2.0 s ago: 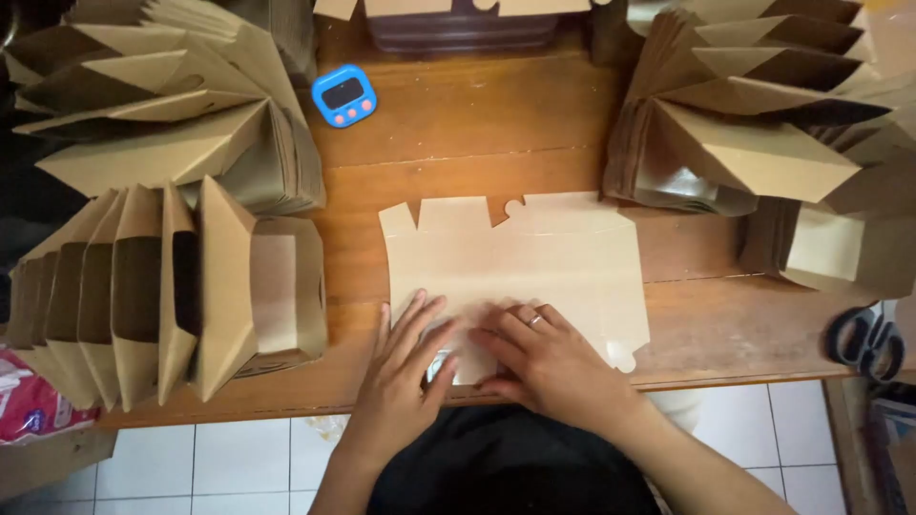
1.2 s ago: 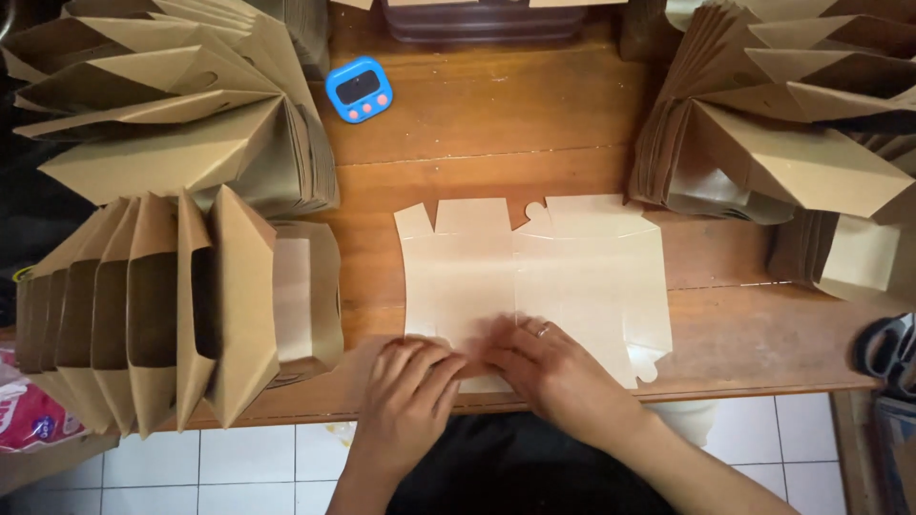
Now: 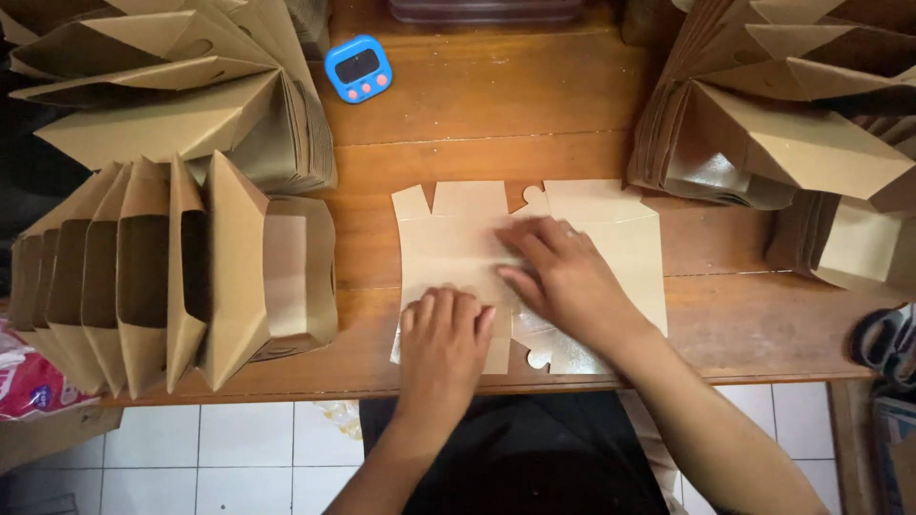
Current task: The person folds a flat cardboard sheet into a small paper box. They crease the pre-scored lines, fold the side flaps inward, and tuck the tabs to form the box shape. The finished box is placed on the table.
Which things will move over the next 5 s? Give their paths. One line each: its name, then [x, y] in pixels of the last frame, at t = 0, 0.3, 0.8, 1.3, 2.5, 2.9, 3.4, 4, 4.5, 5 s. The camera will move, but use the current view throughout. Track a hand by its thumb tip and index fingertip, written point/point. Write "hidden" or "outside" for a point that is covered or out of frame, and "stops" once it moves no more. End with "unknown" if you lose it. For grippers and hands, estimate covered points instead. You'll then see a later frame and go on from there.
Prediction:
left hand: [493, 310]/[473, 312] [492, 309]/[476, 319] [494, 308]/[477, 320] [493, 306]/[477, 318] [468, 281]/[469, 219] [426, 230]/[410, 170] [425, 233]/[420, 197] [430, 265]/[428, 222] [406, 375]/[406, 321] [405, 357]/[422, 340]
right hand: [500, 273]/[502, 235] [472, 234]/[480, 172] [463, 231]/[475, 169] [480, 219]/[486, 214] [469, 272]/[476, 234] [461, 279]/[468, 238] [464, 280]/[469, 240] [463, 281]/[470, 242] [471, 281]/[472, 242] [472, 277]/[472, 239]

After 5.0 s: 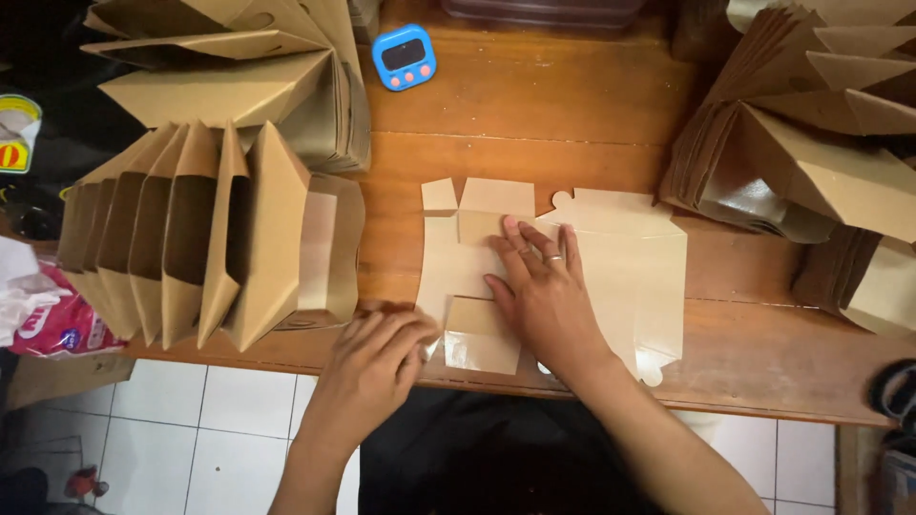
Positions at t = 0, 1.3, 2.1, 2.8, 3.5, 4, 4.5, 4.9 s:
left hand: [414, 346]/[434, 331] [488, 244]/[471, 191] [486, 249]/[484, 214] [487, 250]/[485, 215] [536, 356]/[562, 329] [543, 353]/[548, 341] [557, 350]/[545, 337] [550, 334]/[536, 326]
right hand: [489, 276]/[494, 239] [510, 263]/[504, 220] [548, 237]/[566, 185] [546, 230]/[548, 221] [573, 268]/[566, 212] [574, 266]/[560, 227] [573, 266]/[553, 227] [567, 266]/[548, 235]

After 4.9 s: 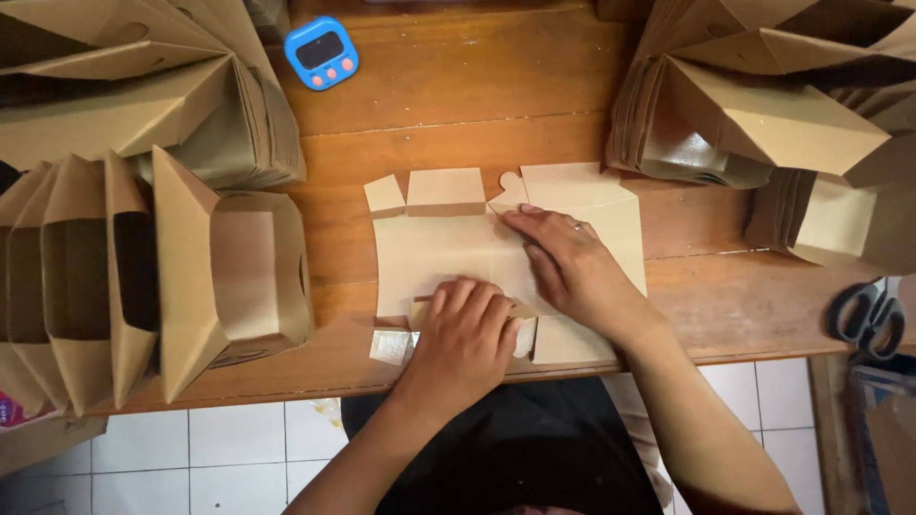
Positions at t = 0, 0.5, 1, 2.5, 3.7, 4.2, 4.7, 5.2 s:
flat die-cut cardboard box sheet: [508, 263] [507, 263] [507, 260] [515, 259] [475, 277] [474, 277] [476, 277] [482, 274]
left hand: [519, 320]/[506, 314] [506, 308]/[504, 250] [508, 310]/[514, 257] [554, 300]/[559, 287] [511, 352]/[519, 334] [515, 347]/[518, 336] [520, 334]/[520, 348] [517, 312]/[534, 260]
right hand: [527, 249]/[503, 220] [515, 333]/[505, 226] [517, 311]/[513, 211] [585, 300]/[604, 229] [522, 237]/[541, 184] [542, 230]/[554, 229] [536, 245]/[530, 232] [554, 291]/[542, 250]

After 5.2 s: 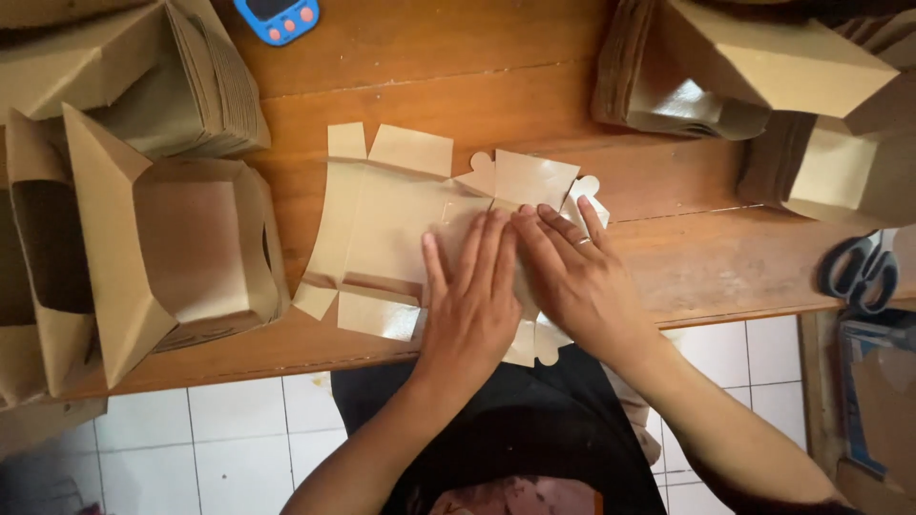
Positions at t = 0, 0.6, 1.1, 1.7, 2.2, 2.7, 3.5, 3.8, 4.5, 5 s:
flat die-cut cardboard box sheet: [458, 243] [456, 245] [454, 247] [456, 247] [457, 243] [456, 244] [502, 216] [453, 217] [451, 199] [452, 191]
left hand: [497, 283]/[512, 227] [511, 281]/[525, 226] [516, 280]/[524, 225] [508, 283]/[524, 224] [512, 283]/[525, 224] [515, 282]/[525, 226] [450, 313]/[457, 310] [436, 312]/[444, 306] [404, 293]/[418, 290] [433, 264]/[399, 242]
right hand: [534, 258]/[520, 215] [566, 225]/[581, 198] [557, 254]/[558, 216] [542, 362]/[538, 336] [538, 326]/[542, 309] [588, 343]/[594, 249] [604, 230]/[629, 182] [558, 244]/[547, 230] [529, 295]/[516, 264] [506, 250]/[544, 178]

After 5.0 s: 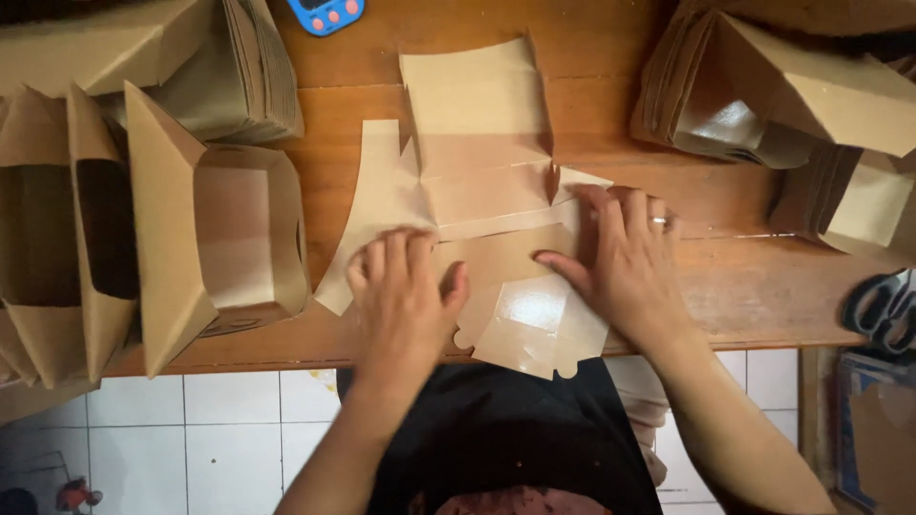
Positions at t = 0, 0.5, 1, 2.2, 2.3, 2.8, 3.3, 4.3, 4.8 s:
flat die-cut cardboard box sheet: [490, 197] [488, 193] [483, 200] [504, 249] [503, 244] [504, 208] [503, 197] [509, 196] [516, 178]
left hand: [463, 269]/[433, 244] [481, 275]/[459, 234] [393, 319]/[433, 285] [426, 321]/[451, 304] [429, 320]/[436, 301] [453, 252]/[387, 192] [519, 269]/[505, 202] [428, 261]/[416, 218] [445, 238]/[405, 148]
right hand: [537, 261]/[583, 191] [549, 265]/[621, 170] [574, 296]/[577, 287] [585, 307]/[576, 287] [585, 294]/[587, 297] [563, 255]/[645, 170] [538, 237]/[597, 155] [571, 264]/[596, 261] [564, 232]/[602, 199]

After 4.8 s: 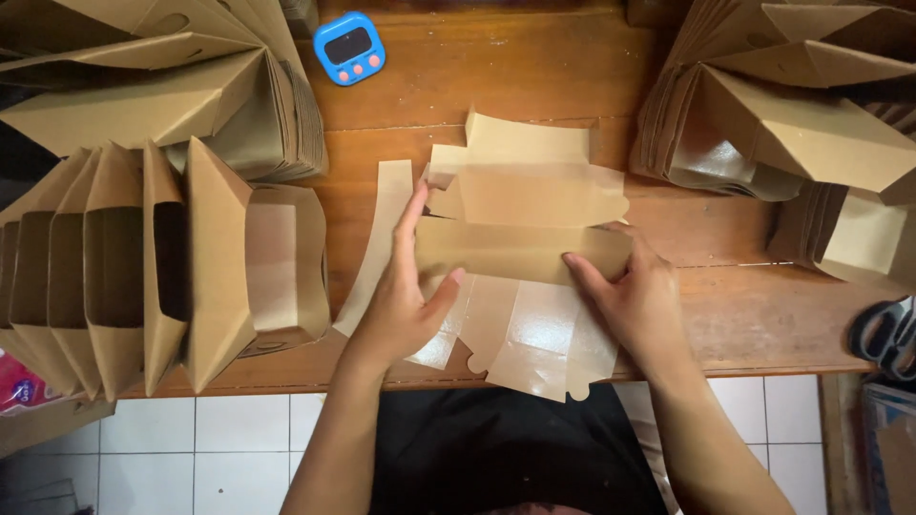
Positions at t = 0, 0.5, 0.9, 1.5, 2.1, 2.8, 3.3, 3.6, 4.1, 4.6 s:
flat die-cut cardboard box sheet: [524, 215] [527, 212] [529, 215] [531, 296] [532, 268] [521, 284] [521, 235] [520, 234] [516, 234] [529, 234]
left hand: [458, 270]/[423, 190] [509, 254]/[463, 202] [499, 274]/[427, 206] [423, 310]/[456, 282] [424, 325]/[426, 334] [459, 342]/[470, 311] [479, 286]/[426, 250] [528, 293]/[505, 239] [497, 291]/[429, 236] [406, 298]/[385, 252]
right hand: [570, 264]/[605, 233] [534, 261]/[596, 196] [562, 274]/[628, 211] [675, 351]/[642, 352] [626, 310]/[648, 296] [599, 317]/[567, 306] [557, 281]/[617, 275] [543, 277]/[616, 211] [581, 288]/[639, 212] [644, 286]/[655, 279]

